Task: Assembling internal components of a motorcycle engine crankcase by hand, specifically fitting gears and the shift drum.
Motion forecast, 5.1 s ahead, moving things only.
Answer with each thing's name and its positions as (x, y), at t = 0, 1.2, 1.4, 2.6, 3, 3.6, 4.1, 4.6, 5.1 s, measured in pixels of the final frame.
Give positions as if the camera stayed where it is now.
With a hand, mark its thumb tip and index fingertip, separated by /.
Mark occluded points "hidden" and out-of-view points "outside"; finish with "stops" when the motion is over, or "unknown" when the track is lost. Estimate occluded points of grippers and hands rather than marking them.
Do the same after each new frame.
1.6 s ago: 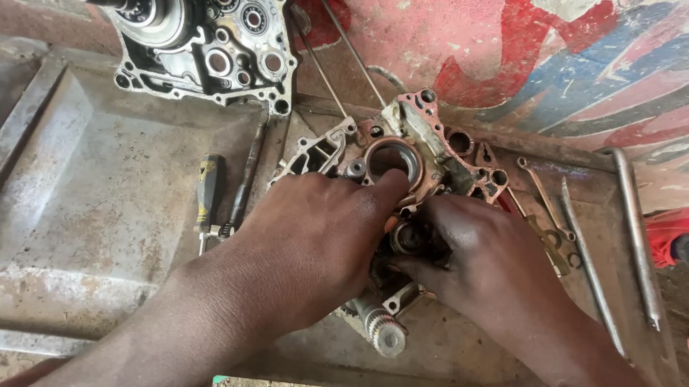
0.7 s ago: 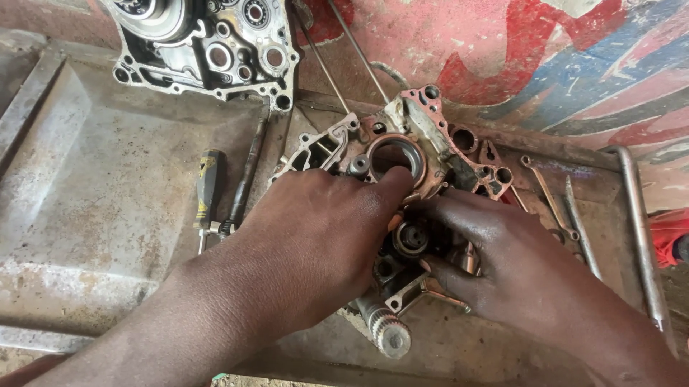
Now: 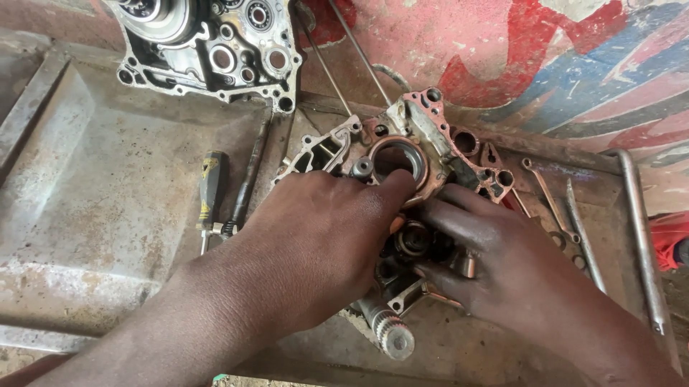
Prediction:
dark cylindrical shift drum: (415, 240) (412, 238) (412, 237) (412, 240) (421, 242) (426, 238) (449, 257) stops
short steel shift fork rod: hidden hidden hidden hidden (293, 93) (190, 188) hidden hidden hidden
left hand: (390, 234)/(386, 210) (380, 239)/(395, 208) (372, 239)/(393, 200) (397, 223)/(390, 204) (309, 89)/(316, 129) (208, 186)/(242, 211) (283, 219)/(275, 283) (302, 214)/(305, 288) (312, 199)/(306, 273)
right hand: (415, 270)/(398, 219) (406, 264)/(428, 234) (398, 261)/(429, 233) (406, 269)/(392, 226) (398, 276)/(397, 203) (400, 268)/(386, 221) (422, 220)/(417, 165) (450, 182)/(443, 144) (469, 188)/(455, 153)

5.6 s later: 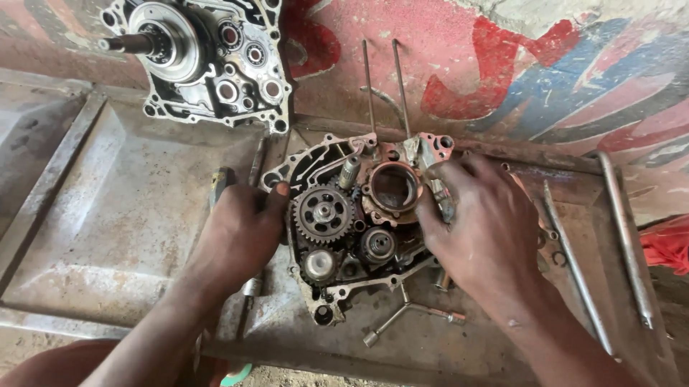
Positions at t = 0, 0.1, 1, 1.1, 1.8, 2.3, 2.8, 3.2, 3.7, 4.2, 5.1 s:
crankcase half with gears and studs: (368, 223) (365, 224) (369, 216) (372, 215) (374, 216) (377, 217) (377, 216) (377, 217) (376, 217) (374, 214) (348, 199)
dark cylindrical shift drum: (378, 244) (378, 244) (372, 236) (374, 235) (379, 237) (380, 239) (377, 238) (375, 238) (378, 240) (377, 237) (353, 220)
left hand: (286, 187)/(280, 236) (284, 186)/(280, 234) (321, 108)/(327, 156) (323, 113)/(330, 162) (331, 120)/(334, 161) (333, 123)/(336, 159) (332, 122)/(336, 157) (335, 124)/(336, 160) (332, 121)/(342, 159) (331, 119)/(343, 165) (324, 113)/(320, 163)
right hand: (422, 193)/(438, 176) (393, 206)/(394, 201) (359, 260)/(363, 214) (358, 262)/(357, 215) (357, 265)/(354, 218) (355, 265)/(360, 220) (348, 247)/(359, 216) (346, 241)/(362, 217) (366, 278)/(361, 216) (372, 272)/(370, 231) (359, 255)/(369, 213)

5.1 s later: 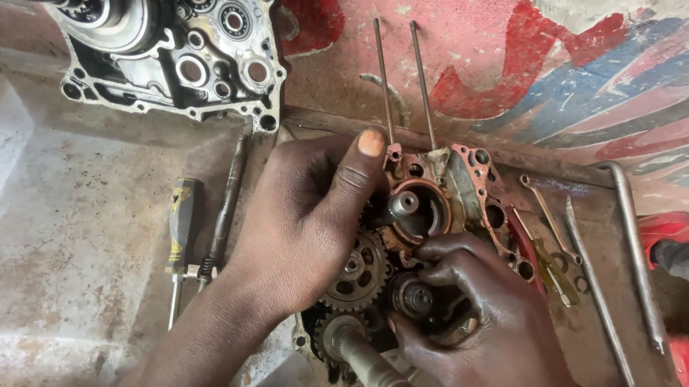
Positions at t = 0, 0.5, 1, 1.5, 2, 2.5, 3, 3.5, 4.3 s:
crankcase half with gears and studs: (404, 263) (403, 252) (400, 239) (408, 250) (411, 249) (401, 238) (405, 241) (410, 245) (414, 262)
left hand: (376, 135)/(361, 207) (373, 135)/(358, 207) (376, 140)/(363, 207) (369, 151)/(385, 202) (347, 171)/(377, 199) (336, 166)/(365, 192) (337, 170)/(369, 197) (338, 173)/(369, 195) (343, 178)/(373, 198)
right hand: (394, 316)/(410, 262) (393, 317)/(411, 281) (411, 328)/(412, 278) (396, 319)/(412, 273) (393, 323)/(420, 276) (386, 312)/(419, 275) (386, 312)/(418, 275) (405, 317)/(407, 277) (379, 297)/(389, 260)

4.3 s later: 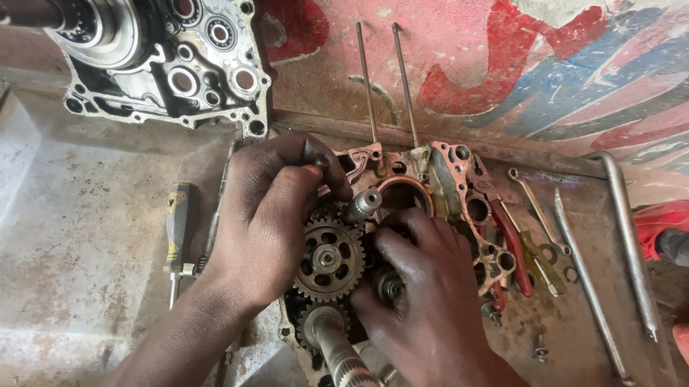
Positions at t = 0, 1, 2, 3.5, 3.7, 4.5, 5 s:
crankcase half with gears and studs: (383, 256) (372, 253) (382, 255) (390, 237) (385, 238) (375, 245) (381, 247)
short steel shift fork rod: (320, 163) (310, 159) hidden hidden hidden hidden (229, 154)
left hand: (315, 179)/(345, 197) (307, 168)/(335, 192) (255, 166)/(283, 173) (219, 114)/(261, 129) (233, 134)/(267, 147) (244, 148)/(267, 149) (247, 144)/(271, 156)
right hand: (361, 290)/(370, 255) (357, 302)/(377, 228) (451, 227)/(465, 208) (491, 161)/(509, 148) (489, 158)/(509, 139) (455, 218)/(445, 143) (371, 299)/(377, 241)

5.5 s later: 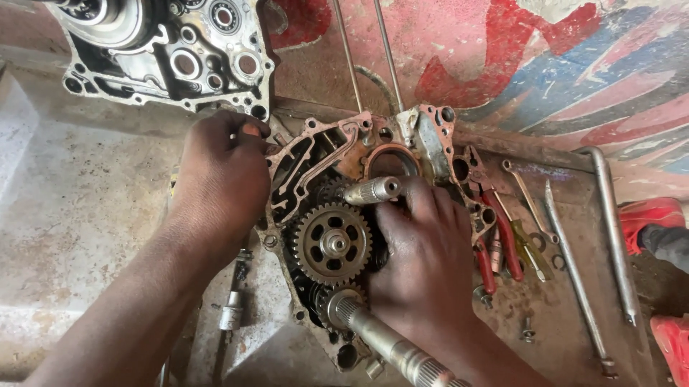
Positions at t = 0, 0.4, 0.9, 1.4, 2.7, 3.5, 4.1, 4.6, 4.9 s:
short steel shift fork rod: (234, 138) hidden hidden hidden (258, 117) (272, 119) (294, 133) hidden hidden
left hand: (250, 128)/(275, 137) (251, 134)/(276, 144) (253, 138)/(279, 158) (253, 146)/(279, 162) (268, 101)/(286, 95) (281, 120)/(293, 97) (306, 133)/(320, 112) (306, 127)/(325, 118) (310, 128)/(327, 113)
right hand: (383, 272)/(370, 207) (346, 271)/(351, 205) (375, 274)/(372, 211) (391, 271)/(375, 210) (376, 285)/(392, 249) (380, 280)/(377, 237) (375, 276)/(382, 239) (370, 281)/(361, 216) (367, 287)/(363, 221)

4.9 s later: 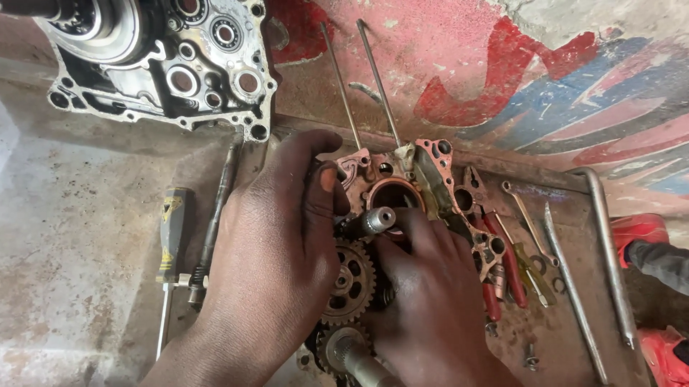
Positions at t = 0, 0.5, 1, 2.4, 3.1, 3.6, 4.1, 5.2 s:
right hand: (374, 322)/(370, 252) (376, 319)/(363, 245) (376, 319)/(368, 242) (377, 324)/(377, 244) (381, 312)/(366, 243) (356, 329)/(363, 248) (392, 323)/(376, 251) (375, 296)/(365, 235)

